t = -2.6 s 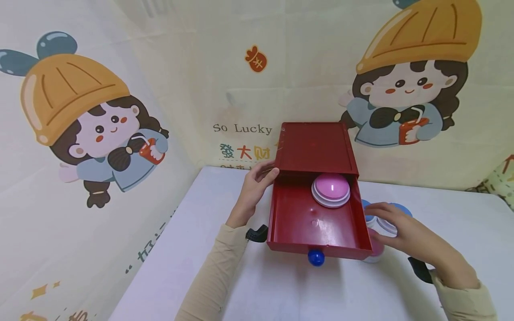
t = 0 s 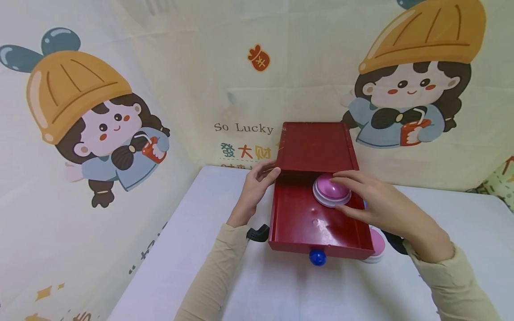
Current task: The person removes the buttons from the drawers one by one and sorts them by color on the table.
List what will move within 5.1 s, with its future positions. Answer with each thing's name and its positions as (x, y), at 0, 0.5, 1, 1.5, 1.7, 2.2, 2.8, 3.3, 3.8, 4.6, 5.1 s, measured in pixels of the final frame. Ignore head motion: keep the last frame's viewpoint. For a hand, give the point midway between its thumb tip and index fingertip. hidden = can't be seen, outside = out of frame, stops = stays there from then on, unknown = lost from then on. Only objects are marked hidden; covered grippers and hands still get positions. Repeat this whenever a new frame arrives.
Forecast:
pink button with white base: (332, 189) (331, 189) (331, 190) (330, 190) (331, 191) (330, 192) (330, 193) (329, 195) (328, 199) (334, 199) (340, 197)
right hand: (336, 200) (329, 201) (324, 201) (325, 200) (325, 200) (325, 198) (324, 200) (324, 202) (323, 208) (328, 209) (335, 209)

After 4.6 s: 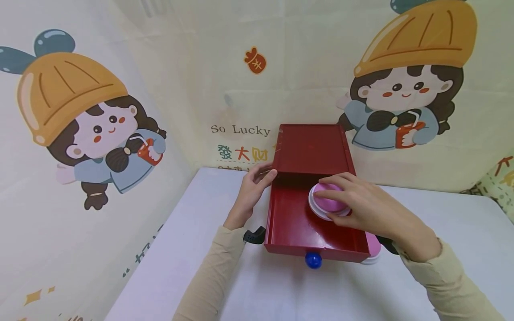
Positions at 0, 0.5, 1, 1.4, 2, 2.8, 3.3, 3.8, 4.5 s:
pink button with white base: (330, 201) (336, 198) (342, 193) (352, 191) (363, 191) (377, 194) (385, 196) (396, 202) (403, 216)
right hand: (324, 211) (331, 211) (338, 207) (348, 204) (360, 203) (373, 206) (382, 206) (392, 212) (400, 224)

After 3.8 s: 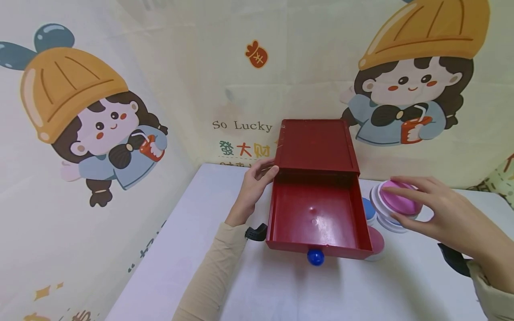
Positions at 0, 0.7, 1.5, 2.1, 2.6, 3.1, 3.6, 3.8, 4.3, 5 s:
pink button with white base: (400, 200) (407, 214) (410, 228) (409, 238) (411, 242) (411, 246) stops
right hand: (396, 210) (404, 221) (405, 235) (403, 244) (404, 248) (404, 251) (401, 253) (400, 253) (400, 250) (403, 244)

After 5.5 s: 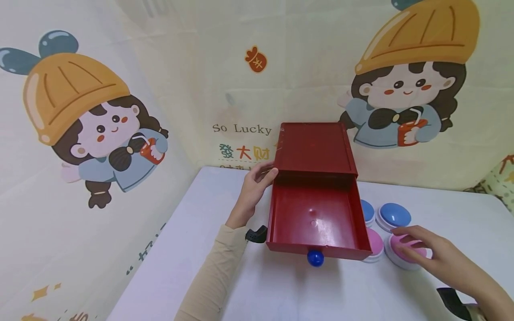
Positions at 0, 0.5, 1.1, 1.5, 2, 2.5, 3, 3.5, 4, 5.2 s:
right hand: (396, 246) (392, 249) (391, 251) (388, 259) (379, 267) (364, 272) (345, 273) (330, 272) (321, 264) (307, 258)

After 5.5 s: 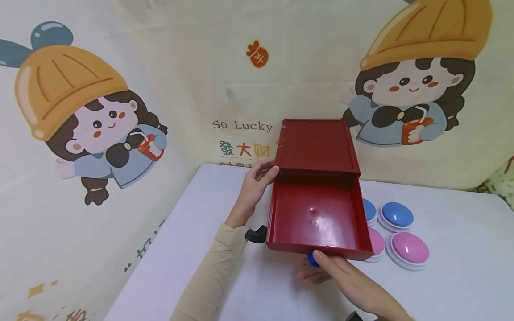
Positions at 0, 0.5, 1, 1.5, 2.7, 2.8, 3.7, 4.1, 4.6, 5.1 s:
red drawer with blue knob: (317, 218) (318, 219) (317, 215) (317, 208) (317, 199) (317, 198) (317, 190) (316, 188) (316, 185) (316, 183)
right hand: (307, 260) (306, 258) (304, 255) (305, 247) (305, 234) (305, 233) (304, 221) (304, 217) (304, 213) (304, 209)

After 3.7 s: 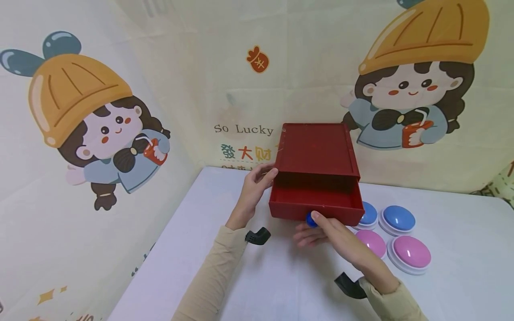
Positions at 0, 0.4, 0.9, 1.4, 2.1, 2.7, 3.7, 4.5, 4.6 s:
red drawer with blue knob: (316, 193) (316, 191) (316, 188) (316, 186) (317, 185) (317, 183) stops
right hand: (304, 223) (304, 220) (304, 215) (304, 211) (305, 204) (305, 197) (304, 192) stops

